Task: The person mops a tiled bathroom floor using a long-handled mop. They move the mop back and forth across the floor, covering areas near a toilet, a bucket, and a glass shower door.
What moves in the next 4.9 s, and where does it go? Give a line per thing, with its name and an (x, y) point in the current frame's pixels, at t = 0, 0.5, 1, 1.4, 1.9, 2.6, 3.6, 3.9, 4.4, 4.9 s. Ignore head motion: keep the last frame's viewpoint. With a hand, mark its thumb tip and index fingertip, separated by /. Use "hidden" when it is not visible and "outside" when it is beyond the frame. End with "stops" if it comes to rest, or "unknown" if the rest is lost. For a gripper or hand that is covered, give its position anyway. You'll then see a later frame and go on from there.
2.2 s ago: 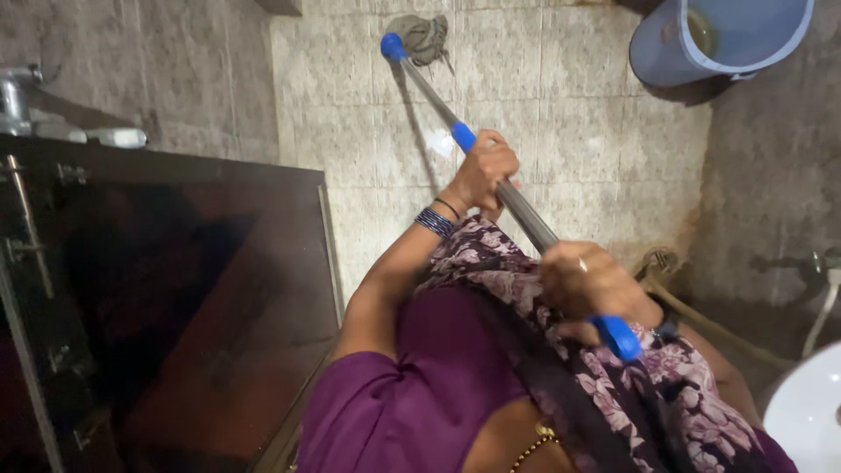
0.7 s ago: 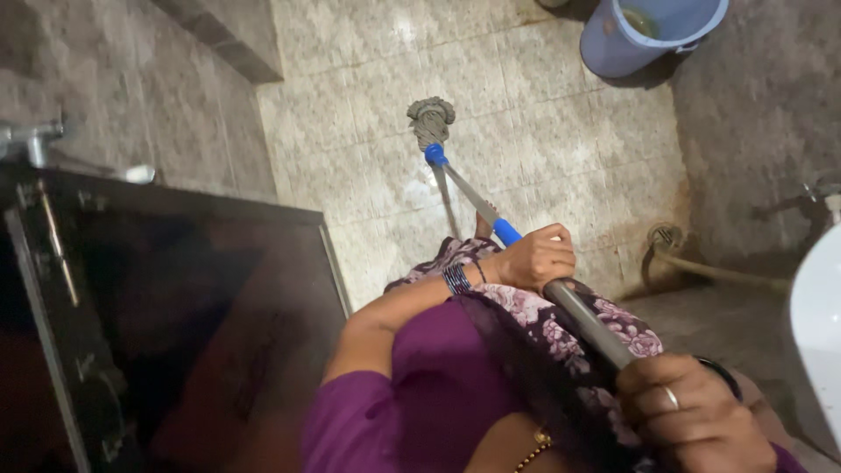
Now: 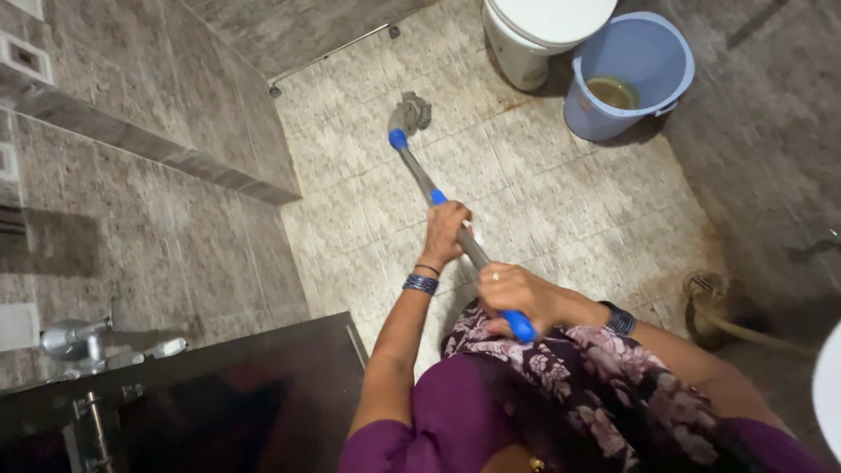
long-handled mop with blue grips: (438, 197) (466, 235) (543, 362) (513, 296) (461, 207) (510, 278) (520, 335) (498, 316) (590, 449) outside
left hand: (467, 230)/(469, 221) (493, 280)/(497, 261) (614, 419)/(611, 408) (588, 354)/(568, 348) (480, 261)/(486, 248) (561, 329)/(544, 318) (583, 383)/(566, 372) (539, 343)/(531, 341) outside outside
right hand: (488, 332)/(506, 316) (511, 380)/(514, 354) outside outside (497, 343)/(489, 325) outside/(575, 446) outside (582, 458)/(597, 438) outside outside

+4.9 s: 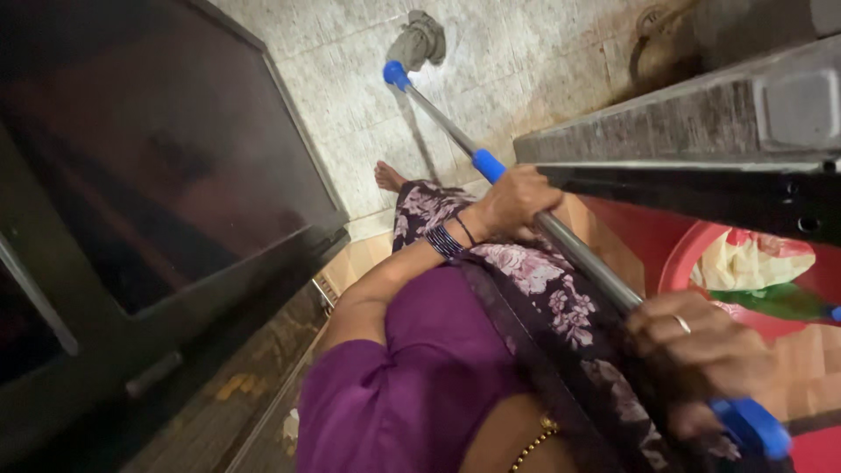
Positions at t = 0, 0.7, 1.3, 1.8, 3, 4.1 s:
long-handled mop with blue grips: (488, 166) (402, 27) (496, 171) (494, 200) (427, 140) (373, 133)
left hand: (550, 228)/(547, 212) (431, 84)/(435, 72) (560, 215)/(539, 211) (569, 240)/(549, 239) (511, 165)/(491, 168) (453, 156)/(450, 149)
right hand: (692, 430)/(695, 385) (455, 183)/(469, 164) (731, 450)/(698, 384) (740, 453)/(760, 408) (622, 320)/(613, 295) (530, 262)/(558, 249)

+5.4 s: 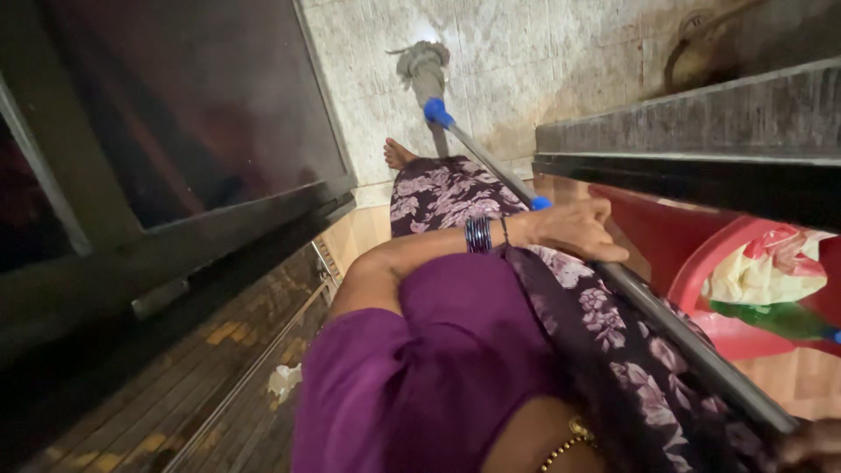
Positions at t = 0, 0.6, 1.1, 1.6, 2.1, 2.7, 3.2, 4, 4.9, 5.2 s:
long-handled mop with blue grips: (537, 204) outside (514, 110) (538, 154) (482, 17) (475, 0) (515, 155) outside (542, 211) (525, 158)
left hand: (601, 253)/(616, 254) (432, 35)/(443, 12) (569, 167)/(566, 153) (595, 213)/(588, 201) (470, 26)/outside (529, 85)/(533, 67) (573, 217)/(571, 208) (436, 11)/outside (598, 257)/(593, 250) (572, 218)/(564, 209)
right hand: outside/(795, 463) (489, 173)/(503, 152) (714, 362)/(704, 355) (766, 413)/(767, 401) (523, 150)/(547, 148) (626, 232)/(626, 234) (730, 397)/(739, 386) (462, 133)/(479, 119) outside/(789, 442) (775, 439)/(762, 409)

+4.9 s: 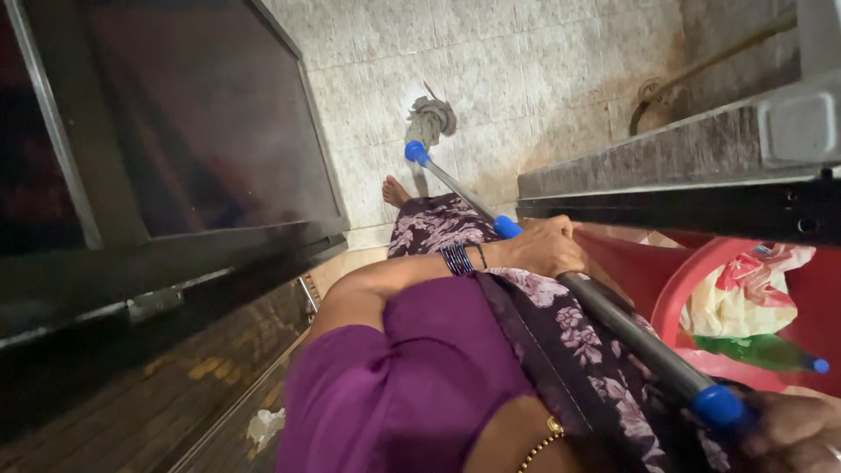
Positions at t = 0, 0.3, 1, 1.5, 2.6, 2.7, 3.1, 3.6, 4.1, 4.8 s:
long-handled mop with blue grips: (507, 229) (491, 179) outside (486, 99) outside outside (471, 4) (501, 168) (482, 106) outside
left hand: (568, 279)/(562, 272) (541, 241)/(534, 233) (416, 77)/(425, 58) (551, 180)/(548, 162) (458, 31)/(465, 13) (446, 30)/(455, 12) (493, 104)/(503, 84) (546, 255)/(548, 237) (539, 194)/(535, 182) (436, 63)/(443, 49)
right hand: outside/(739, 444) (721, 436)/(711, 410) (424, 139)/(439, 130) (621, 287)/(628, 291) (439, 80)/(454, 72) (425, 84)/(439, 77) (488, 165)/(503, 158) (677, 411)/(670, 406) (627, 328)/(634, 324) (425, 150)/(435, 140)

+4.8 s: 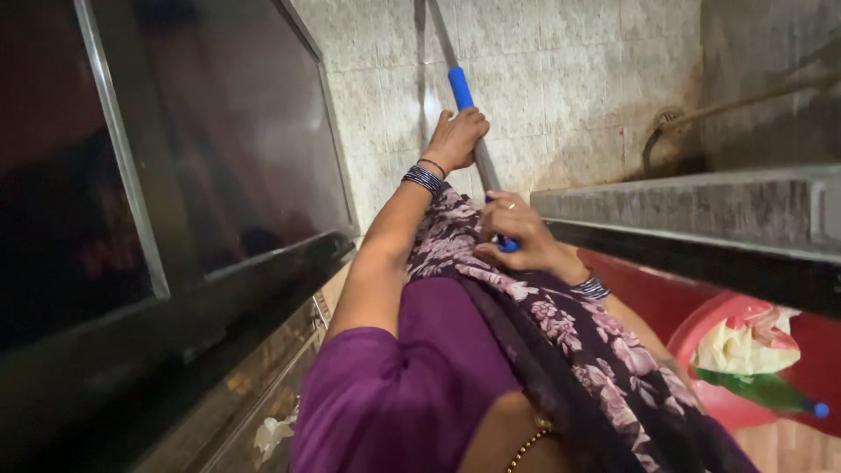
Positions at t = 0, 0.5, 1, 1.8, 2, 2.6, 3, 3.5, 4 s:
long-handled mop with blue grips: (460, 89) (530, 237) (500, 167) (433, 30) (463, 93) (517, 245) (480, 129) outside (474, 113)
left hand: (474, 149)/(482, 137) (587, 303)/(583, 292) (555, 233)/(544, 220) (447, 96)/(456, 80) (485, 147)/(492, 133) (586, 285)/(572, 286) (523, 197)/(514, 186) (439, 82)/(450, 58) (497, 190)/(502, 175)
right hand: (476, 251)/(485, 242) outside (643, 391)/(700, 374) (464, 171)/(465, 164) (512, 249)/(514, 237) outside/(711, 468) (574, 329)/(592, 319) (441, 140)/(441, 125) (494, 296)/(490, 268)

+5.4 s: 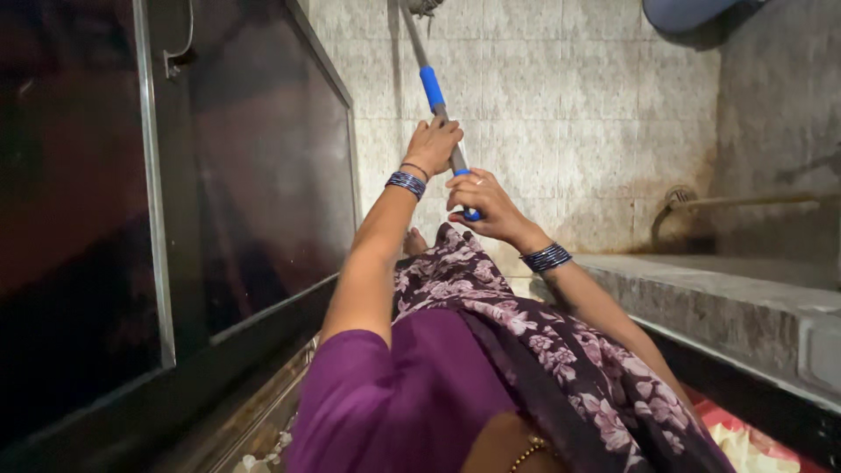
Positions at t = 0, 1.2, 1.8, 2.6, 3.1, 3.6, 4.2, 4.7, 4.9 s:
long-handled mop with blue grips: (432, 89) (505, 251) (489, 86) (535, 335) (541, 236) (516, 124) (555, 301) (532, 305) (521, 235)
left hand: (451, 157)/(457, 143) (553, 324)/(533, 314) (493, 158)/(506, 147) (588, 446)/(589, 436) (558, 321)/(559, 312) (501, 192)/(513, 189) (559, 391)/(566, 374) (564, 406)/(563, 393) (557, 329)/(546, 314)
right hand: (449, 224)/(455, 214) (537, 450)/(556, 446) (484, 212)/(489, 209) outside (551, 418)/(574, 433) (481, 269)/(490, 256) outside outside (564, 468)/(585, 461)

